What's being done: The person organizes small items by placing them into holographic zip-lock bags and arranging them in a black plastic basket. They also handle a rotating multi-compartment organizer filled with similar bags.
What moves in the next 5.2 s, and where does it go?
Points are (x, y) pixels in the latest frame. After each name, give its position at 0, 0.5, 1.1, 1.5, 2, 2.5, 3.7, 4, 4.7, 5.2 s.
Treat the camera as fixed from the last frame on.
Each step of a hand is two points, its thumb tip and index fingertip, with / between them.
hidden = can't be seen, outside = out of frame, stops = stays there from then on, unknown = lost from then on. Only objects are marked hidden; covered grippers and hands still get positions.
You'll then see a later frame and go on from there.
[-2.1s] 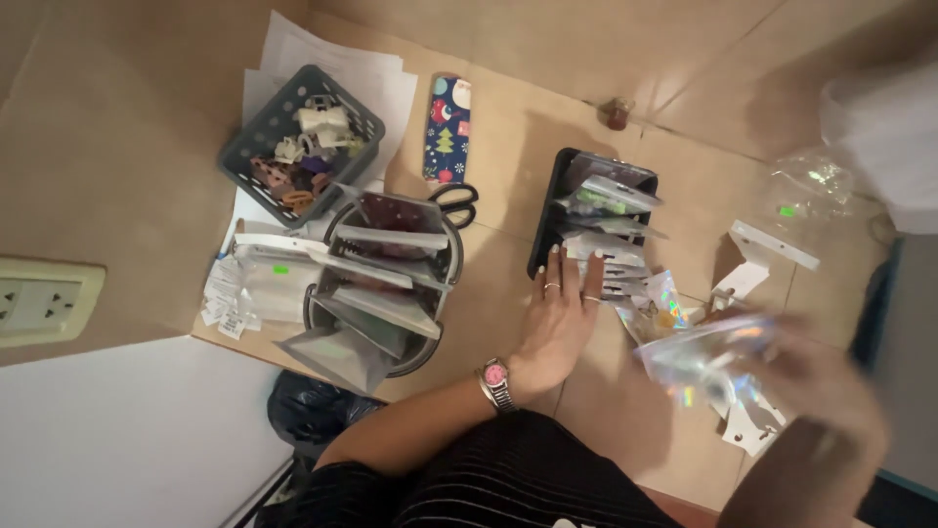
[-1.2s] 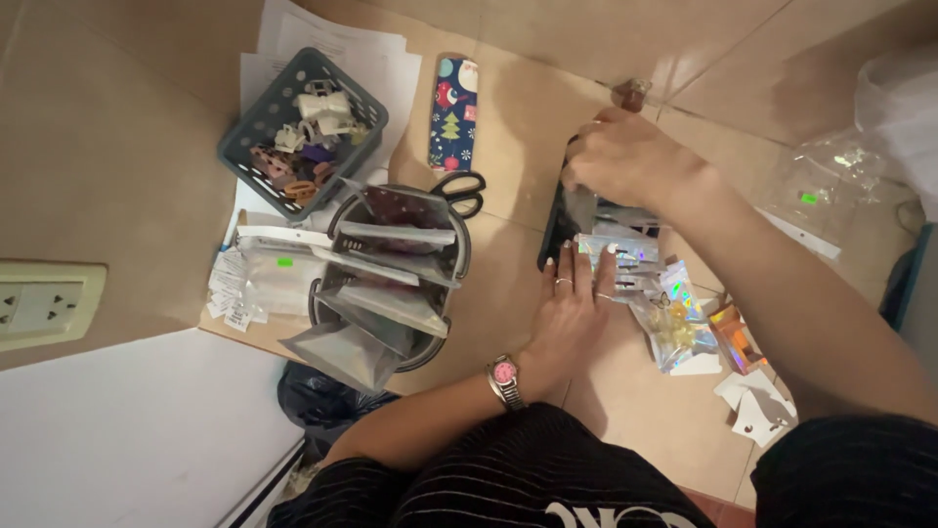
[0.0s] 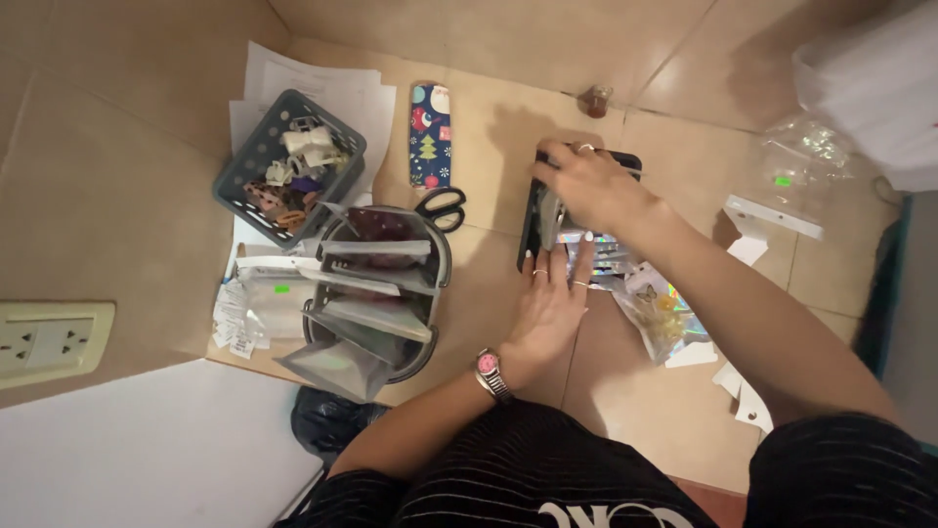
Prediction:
holographic zip bag with small items: (550, 213) (566, 166) stops
holographic zip bag with yellow items: (660, 314) (660, 314) (660, 314) (660, 314) (656, 304) (681, 313) (550, 228) (533, 218) (572, 195) (583, 197)
black rectangular plastic basket: (577, 223) (577, 223) (577, 223) (577, 223) (577, 223) (577, 223) (577, 223) (577, 223) (585, 215) (593, 211)
left hand: (578, 309)/(586, 241) (580, 281)/(579, 217) (588, 221)/(565, 177) (615, 217)/(580, 163) (561, 235)/(571, 196) (573, 222)/(574, 185) (542, 263)/(525, 215) (542, 245)/(517, 236) (545, 248)/(536, 190) (564, 210)/(586, 168)
right hand: (573, 199)/(538, 172) (590, 155)/(581, 152) (607, 190)/(613, 193) (623, 196)/(619, 178) (660, 309)/(692, 263) (681, 311)/(701, 301) (553, 199)/(544, 206) (577, 172)/(562, 173) (611, 166)/(592, 135) (606, 270)/(672, 159)

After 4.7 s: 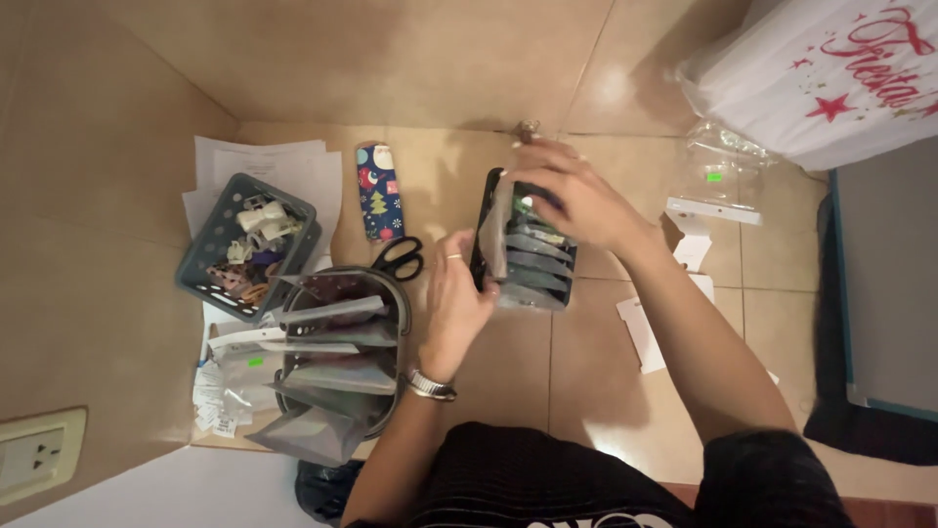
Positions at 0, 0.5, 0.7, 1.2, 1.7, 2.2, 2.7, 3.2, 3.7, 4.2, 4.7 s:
holographic zip bag with yellow items: (497, 232) (505, 233) (502, 232) (496, 209) (492, 222) (482, 232) (470, 244) (483, 222) (474, 262) stops
black rectangular plastic basket: (529, 242) (531, 238) (533, 237) (528, 235) (527, 236) (516, 238) (514, 243) (514, 243) (514, 243) (507, 249) (530, 275)
gray rounded organizer basket with handles: (342, 353) (342, 353) (342, 353) (342, 353) (342, 353) (342, 353) (342, 353) (342, 353) (342, 353) (342, 353) (383, 352)
left hand: (490, 283)/(469, 231) (496, 245)/(505, 205) (499, 253)/(490, 199) (530, 260)/(500, 209) (526, 274)/(478, 219) (505, 261)/(494, 217) (490, 315)/(457, 256) (481, 260)/(473, 219) (479, 270)/(449, 235) (166, 398)/(185, 354) (319, 391)/(301, 345)
right hand: (528, 199)/(504, 175) (545, 294)/(584, 183) (555, 242)/(586, 174) (519, 247)/(530, 184) (529, 256)/(549, 188) (517, 239)/(536, 174) (576, 225)/(580, 191) (565, 183)/(549, 174) (579, 201)/(590, 172) (573, 266)/(577, 241) (590, 298)/(589, 275)

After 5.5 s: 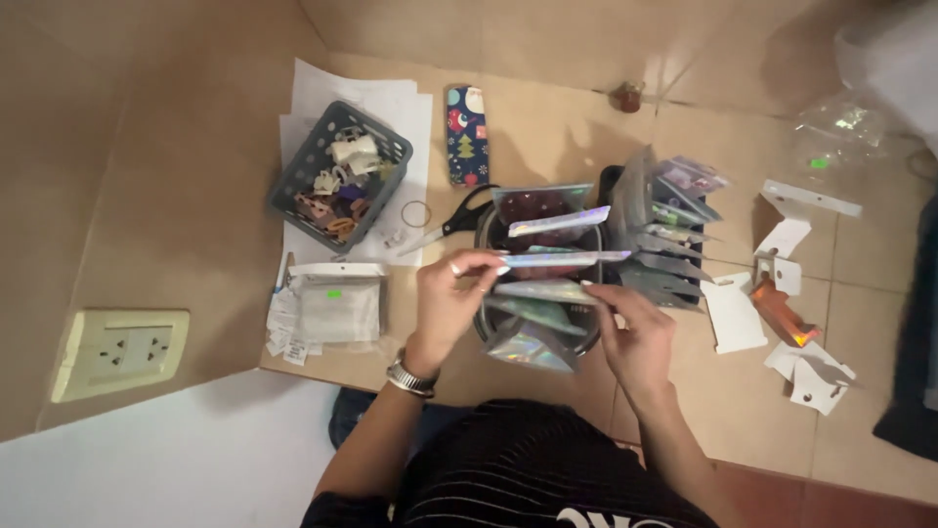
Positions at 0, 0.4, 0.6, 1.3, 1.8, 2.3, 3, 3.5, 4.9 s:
holographic zip bag with pink items: (558, 223) (558, 223) (558, 223) (558, 223) (541, 209) (538, 217) (532, 223) (545, 229) (546, 216)
holographic zip bag with red items: (557, 261) (562, 257) (564, 250) (559, 272) (568, 285) (563, 280) (567, 275) (562, 273) (573, 265)
holographic zip bag with green items: (548, 293) (552, 284) (552, 284) (560, 305) (563, 314) (558, 311) (558, 302) (561, 306) (563, 308)
left hand: (501, 265)/(501, 260) (510, 250)/(528, 234) (528, 245)/(541, 233) (495, 215)/(521, 195) (519, 251)/(525, 245) (517, 262)/(519, 258) (479, 234)/(476, 227) (507, 267)/(499, 243) (490, 315)/(492, 308)
right hand: (599, 296)/(588, 284) (599, 303)/(591, 271) (616, 286)/(608, 255) (592, 322)/(590, 304) (592, 323)/(587, 304) (579, 323)/(573, 295) (595, 313)/(587, 299) (587, 321)/(588, 290) (603, 324)/(598, 322)

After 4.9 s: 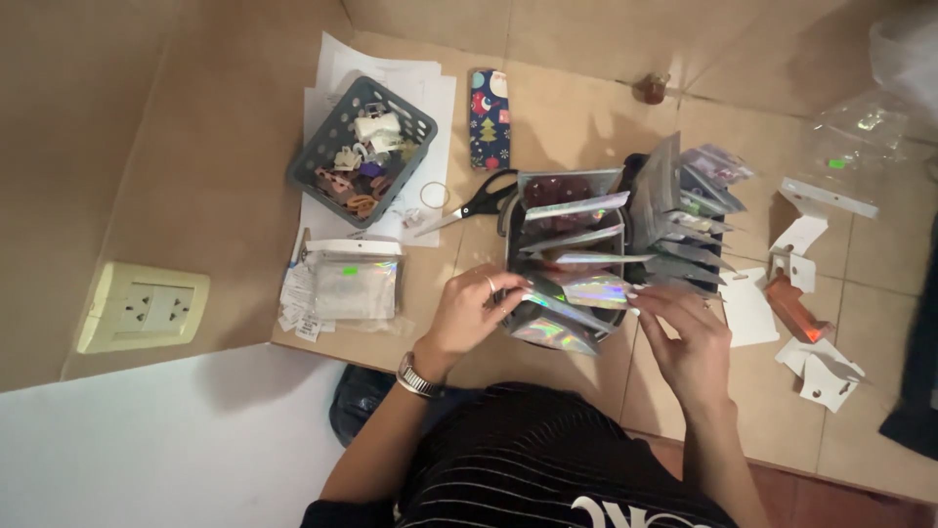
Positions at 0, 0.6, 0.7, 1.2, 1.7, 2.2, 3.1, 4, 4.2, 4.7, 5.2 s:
black rectangular plastic basket: (674, 227) (674, 227) (674, 227) (680, 227) (681, 229) (688, 234) (695, 230) stops
gray rounded organizer basket with handles: (566, 260) (566, 260) (566, 260) (564, 261) (573, 249) (576, 223) stops
holographic zip bag with red items: (598, 260) (598, 260) (598, 260) (598, 260) (598, 260) (598, 260) (641, 186) (631, 174) (644, 176) stops
holographic zip bag with green items: (595, 290) (606, 290) (620, 264) (620, 264) (620, 264) (620, 264) (620, 264) (611, 231) (628, 229) (615, 226) (653, 217)
left hand: (524, 292)/(526, 285) (499, 285)/(495, 261) (497, 286)/(481, 248) (515, 305)/(502, 261) (520, 290)/(512, 246) (526, 267)/(513, 225) (594, 187)/(605, 186) (570, 182)/(577, 179) (600, 208)/(603, 205) (593, 218)/(590, 216) (583, 227)/(592, 215)
right hand: (636, 306)/(632, 304) (648, 314)/(659, 297) (669, 310)/(680, 295) (693, 305)/(729, 280) (715, 291)/(731, 270) (730, 289)/(736, 270) (775, 285)/(787, 260) (686, 248)/(688, 249) (680, 255)/(680, 247) (681, 271)/(678, 256) (824, 301)/(828, 289)

